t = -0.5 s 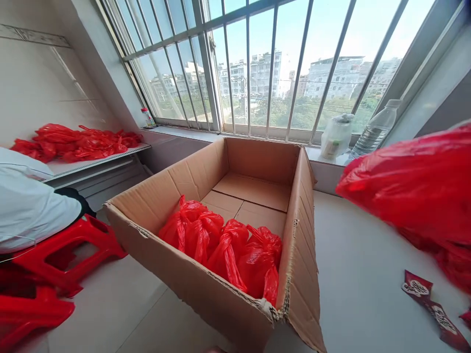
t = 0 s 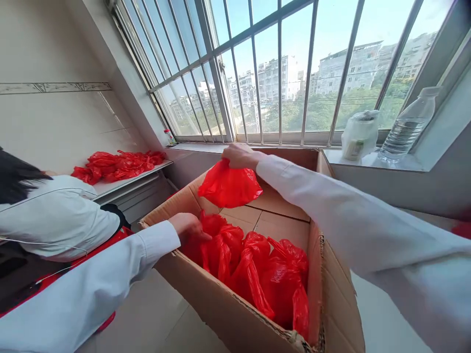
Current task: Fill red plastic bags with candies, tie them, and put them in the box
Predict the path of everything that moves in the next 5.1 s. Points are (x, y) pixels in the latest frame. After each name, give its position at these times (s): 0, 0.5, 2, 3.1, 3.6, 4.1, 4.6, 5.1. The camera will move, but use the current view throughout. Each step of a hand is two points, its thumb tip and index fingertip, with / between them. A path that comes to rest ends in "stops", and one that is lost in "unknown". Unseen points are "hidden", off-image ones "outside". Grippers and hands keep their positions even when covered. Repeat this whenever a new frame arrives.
red plastic bag of candies: (230, 186) (190, 207) (298, 222) hidden (307, 202) stops
red plastic bag of candies: outside outside outside outside outside outside outside (448, 323)
right hand: (233, 161)/(227, 163) (188, 187)/(182, 191) (304, 197)/(299, 212) (396, 202)/(371, 203) outside outside outside (468, 316)/(441, 281)

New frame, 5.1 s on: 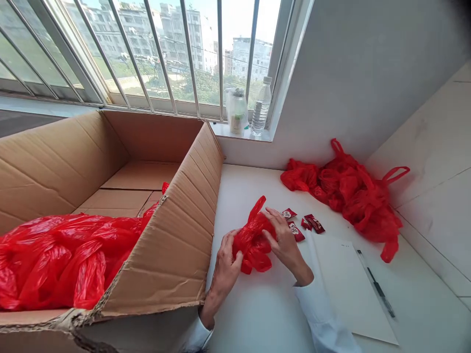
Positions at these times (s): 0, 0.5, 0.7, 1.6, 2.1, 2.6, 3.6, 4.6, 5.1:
red plastic bag of candies: (253, 241) (263, 262) (264, 257) (287, 262) (292, 242) (300, 231) (281, 244) (282, 261) (279, 259)
left hand: (239, 251)/(244, 228) (255, 259)/(261, 244) (255, 252)/(261, 246) (269, 255)/(276, 240) (239, 220)/(235, 219) (251, 225)/(242, 219) (287, 269)/(301, 262) (253, 273)/(261, 241) (266, 252)/(277, 243)
right hand: (267, 231)/(260, 216) (272, 255)/(264, 249) (277, 253)/(268, 253) (289, 251)/(281, 236) (344, 222)/(349, 221) (328, 248)/(326, 240) (284, 291)/(276, 266) (308, 280)/(299, 244) (295, 257)/(287, 245)

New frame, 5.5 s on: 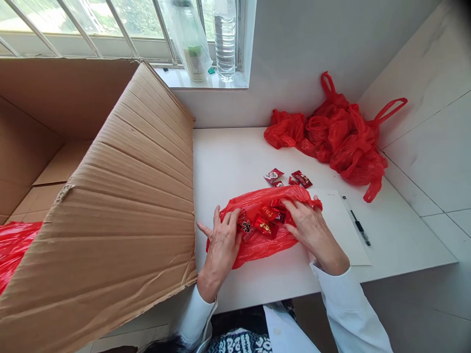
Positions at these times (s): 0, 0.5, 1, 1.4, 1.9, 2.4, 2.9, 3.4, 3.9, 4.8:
red plastic bag of candies: (265, 225) (269, 225) (271, 223) (273, 217) (257, 224) (258, 227) (270, 220) (264, 224) (259, 231) (257, 236)
left hand: (231, 232)/(242, 211) (236, 233)/(250, 216) (234, 233)/(253, 222) (272, 235)/(268, 234) (225, 236)/(229, 210) (235, 234)/(239, 224) (239, 238)/(240, 215) (241, 246)/(240, 218) (230, 250)/(231, 221) (233, 244)/(232, 235)
right hand: (290, 220)/(281, 202) (295, 220)/(286, 205) (301, 220)/(290, 204) (296, 217)/(291, 208) (288, 221)/(277, 213) (283, 227)/(276, 218) (298, 213)/(292, 201) (288, 209)/(283, 204) (283, 218)/(284, 214) (273, 239)/(266, 228)

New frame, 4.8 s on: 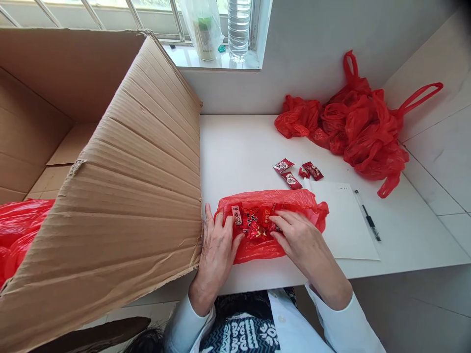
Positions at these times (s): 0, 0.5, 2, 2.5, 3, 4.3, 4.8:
red plastic bag of candies: (263, 225) (270, 221) (278, 225) (278, 225) (280, 224) (273, 226) (275, 227)
red wrapped candy: hidden hidden hidden hidden hidden (284, 216) (320, 215)
left hand: (239, 230)/(237, 222) (241, 228)/(236, 222) (249, 239)/(260, 235) (250, 240)/(262, 235) (247, 237)/(256, 216) (246, 226)/(246, 206) (246, 227)/(251, 208)
right hand: (279, 228)/(272, 217) (293, 230)/(290, 210) (290, 224)/(285, 215) (277, 248)/(271, 234) (287, 237)/(277, 231) (279, 219)/(278, 208) (319, 230)/(321, 212)

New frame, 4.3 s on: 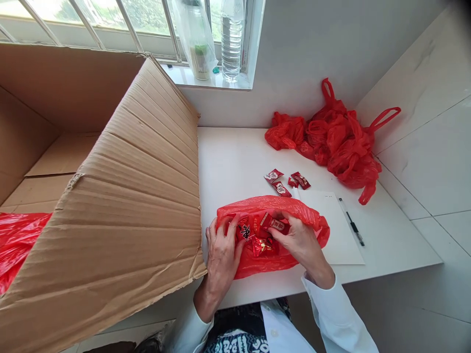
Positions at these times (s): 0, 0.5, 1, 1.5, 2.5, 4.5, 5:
red plastic bag of candies: (266, 235) (268, 236) (271, 235) (265, 234) (268, 241) (266, 231) (300, 256)
red wrapped candy: (276, 225) (303, 223) (290, 181) (273, 175) stops
left hand: (240, 237)/(240, 216) (240, 237)/(245, 218) (241, 241)/(247, 225) (240, 245)/(252, 235) (223, 253)/(214, 223) unknown
right hand: (272, 228)/(270, 218) (307, 236)/(309, 219) (291, 185)/(289, 177) (285, 179)/(278, 175) (320, 223)/(302, 214) (396, 189)/(398, 177) (364, 202)/(374, 193)

